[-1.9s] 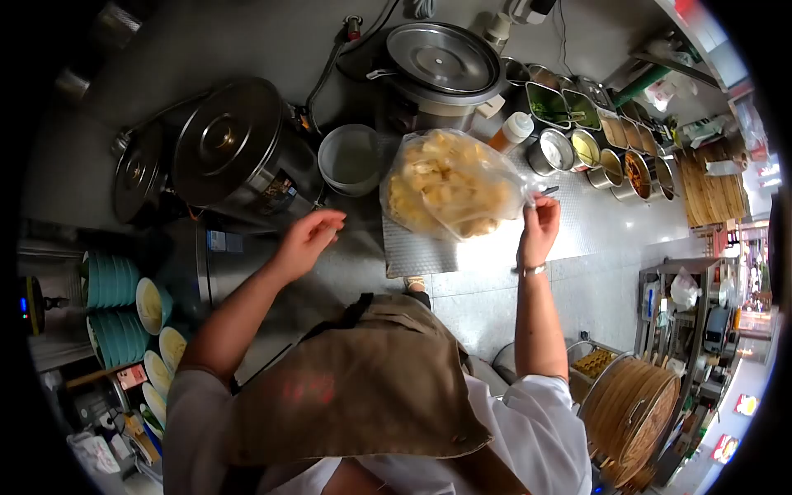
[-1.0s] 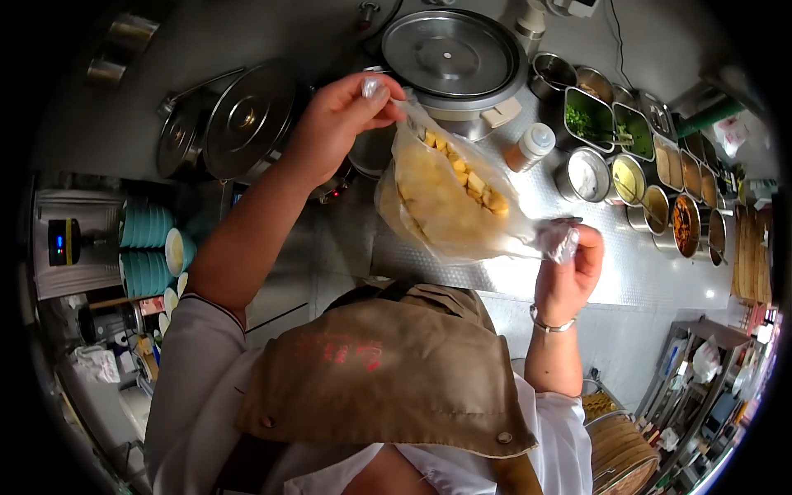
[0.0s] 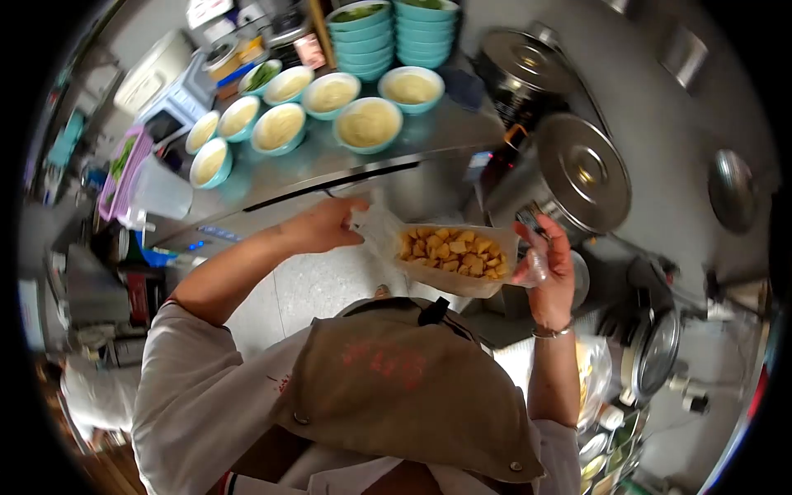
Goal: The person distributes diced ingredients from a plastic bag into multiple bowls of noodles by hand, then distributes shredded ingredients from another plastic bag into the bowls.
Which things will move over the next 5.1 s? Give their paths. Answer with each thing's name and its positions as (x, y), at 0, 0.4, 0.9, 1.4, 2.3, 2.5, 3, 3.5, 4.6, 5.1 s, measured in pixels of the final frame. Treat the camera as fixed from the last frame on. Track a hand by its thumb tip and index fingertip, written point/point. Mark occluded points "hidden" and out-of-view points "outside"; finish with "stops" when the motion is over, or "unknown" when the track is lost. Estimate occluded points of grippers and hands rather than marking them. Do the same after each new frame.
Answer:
clear plastic bag of diced tofu puffs: (450, 255) (339, 200) (238, 163) (224, 172) (236, 151) (243, 144) (251, 144) (248, 142) (210, 162) (165, 183)
left hand: (357, 237)/(366, 209) (291, 198)/(302, 166) (232, 178)/(222, 164) (210, 196)/(210, 186) (194, 168)/(195, 158) (190, 154)/(192, 160) (189, 146)/(179, 163) (184, 147)/(176, 171) (181, 164)/(174, 191) (139, 210)/(156, 194)
right hand: (530, 249)/(540, 217) (435, 184)/(431, 165) (282, 225)/(256, 212) (288, 256)/(283, 259) (363, 117)/(358, 110) (379, 101)/(372, 96) (410, 75)/(406, 73) (333, 86)/(323, 84) (232, 188)/(219, 195) (232, 256)/(217, 250)

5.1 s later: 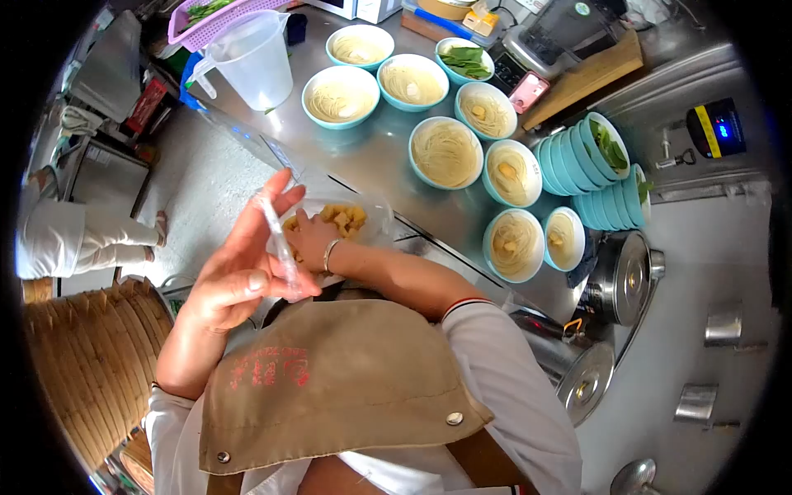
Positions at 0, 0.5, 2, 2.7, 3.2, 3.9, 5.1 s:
clear plastic bag of diced tofu puffs: (329, 225) (301, 173) (302, 117) (238, 137) (197, 205) (189, 126) (193, 114)
left hand: (261, 283)/(280, 179) (226, 184)/(250, 125) (224, 117)/(206, 121) (189, 149)/(194, 126) (159, 238)/(188, 170) (141, 151)/(162, 119) (134, 132)/(145, 127)
right hand: (299, 261)/(282, 232) (292, 230)/(282, 219) (410, 54)/(407, 58) (277, 204)/(263, 197) (272, 234)/(261, 223) (256, 121)/(243, 107) (343, 71)/(340, 69)

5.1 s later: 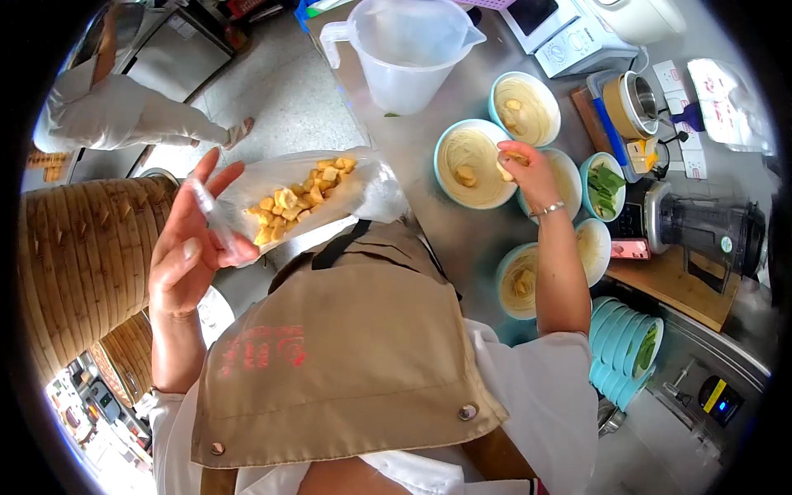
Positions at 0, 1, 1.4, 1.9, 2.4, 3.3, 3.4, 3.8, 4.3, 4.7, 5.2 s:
clear plastic bag of diced tofu puffs: (297, 200) (337, 352) (438, 427) (442, 485) (433, 488) outside outside outside outside outside outside
left hand: (193, 246)/(213, 156) (272, 329)/(277, 334) (391, 411)/(419, 403) (458, 487)/(446, 481) (455, 484)/(453, 484) outside (465, 490)/(468, 484) outside outside outside (365, 491)/(369, 490)
right hand: (500, 160)/(497, 148) (381, 376)/(381, 359) (405, 461)/(406, 464) (453, 478)/(464, 476) (435, 486)/(439, 490) outside outside outside outside outside outside

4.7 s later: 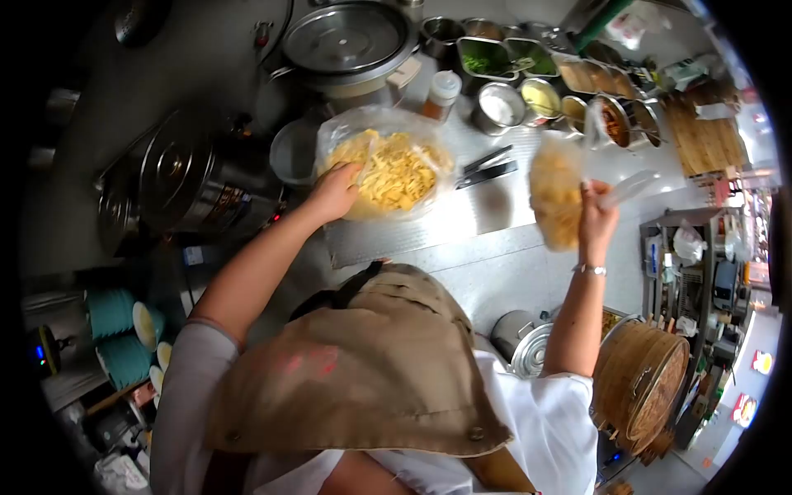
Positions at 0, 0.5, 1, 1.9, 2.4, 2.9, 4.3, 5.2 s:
clear plastic bag of diced tofu puffs: (558, 193) (504, 186) stops
clear plastic bag of shredded tofu skin: (387, 166) (382, 167) (358, 170) (171, 435) outside (189, 486) (354, 198) (349, 206)
left hand: (354, 185)/(358, 167) (347, 195)/(340, 192) (271, 182)/(293, 157) (198, 484)/(159, 446) outside outside (280, 317)/(292, 323) (256, 239)/(275, 206)
right hand: (586, 183)/(588, 184) (468, 154)/(486, 116) (451, 118)/(450, 119) (254, 403)/(238, 402) (257, 475)/(248, 471) (241, 450)/(238, 461) (383, 231)/(374, 195) (351, 197)/(342, 180)

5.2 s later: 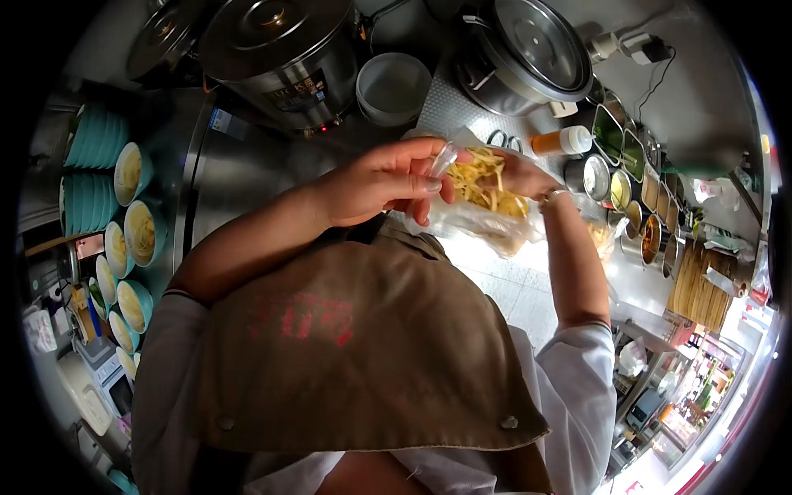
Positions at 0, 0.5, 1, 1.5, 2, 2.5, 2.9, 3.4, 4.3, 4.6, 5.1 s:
clear plastic bag of shredded tofu skin: (480, 192) (452, 207) (471, 204) (476, 207) (477, 225) (162, 299) (115, 358) (111, 364) (119, 348) (117, 373) (123, 398)
left hand: (435, 184)/(464, 162) (429, 196)/(448, 155) (437, 186)/(454, 142) (437, 183)/(456, 136) (411, 254)/(438, 130) (165, 379)/(167, 255) (115, 389)/(113, 325) (119, 383)/(107, 359) (123, 392)/(135, 385) (123, 406)/(131, 390) (125, 420)/(125, 389)
right hand: (478, 181)/(469, 157) (456, 222)/(459, 185) (468, 204)/(478, 164) (479, 201)/(482, 171) (462, 205)/(459, 183) (278, 238)/(257, 233) (187, 283)/(177, 277) (102, 273)/(97, 273) (99, 195)/(98, 198) (117, 286)/(115, 293) (164, 364)/(164, 367)

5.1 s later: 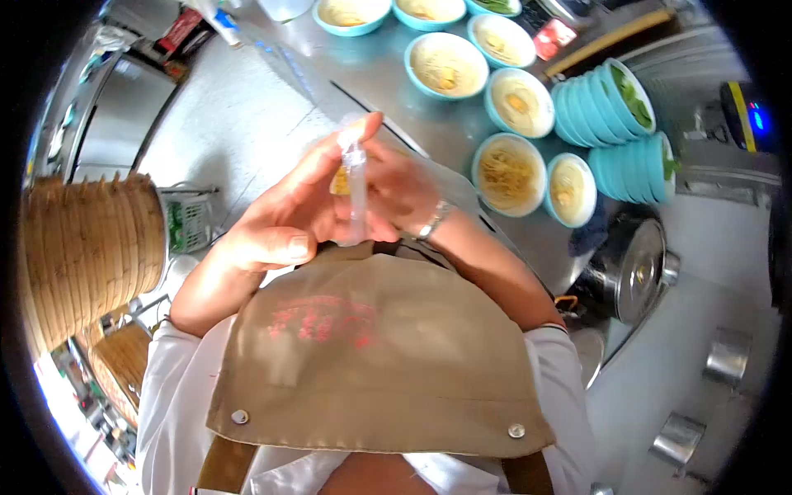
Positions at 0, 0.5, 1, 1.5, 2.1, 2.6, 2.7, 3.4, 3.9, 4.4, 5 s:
clear plastic bag of shredded tofu skin: (353, 183) (476, 180) (519, 169) (493, 146) (427, 98) (242, 42) (233, 38) outside (394, 7) (409, 9) (411, 8)
left hand: (302, 249)/(363, 123) (388, 192)/(407, 89) (478, 156)/(423, 57) (443, 145)/(362, 48) (274, 88)/(278, 30) (158, 69)/(242, 16) (157, 67)/(247, 14) outside outside outside outside
right hand: (353, 192)/(347, 173) (491, 171)/(487, 146) (597, 198)/(601, 183) (600, 185)/(598, 178) (512, 91)/(511, 68) (302, 101)/(289, 85) (288, 89)/(285, 79) (455, 20)/outside (553, 33)/(557, 12) (566, 35)/(574, 25) (554, 21)/outside

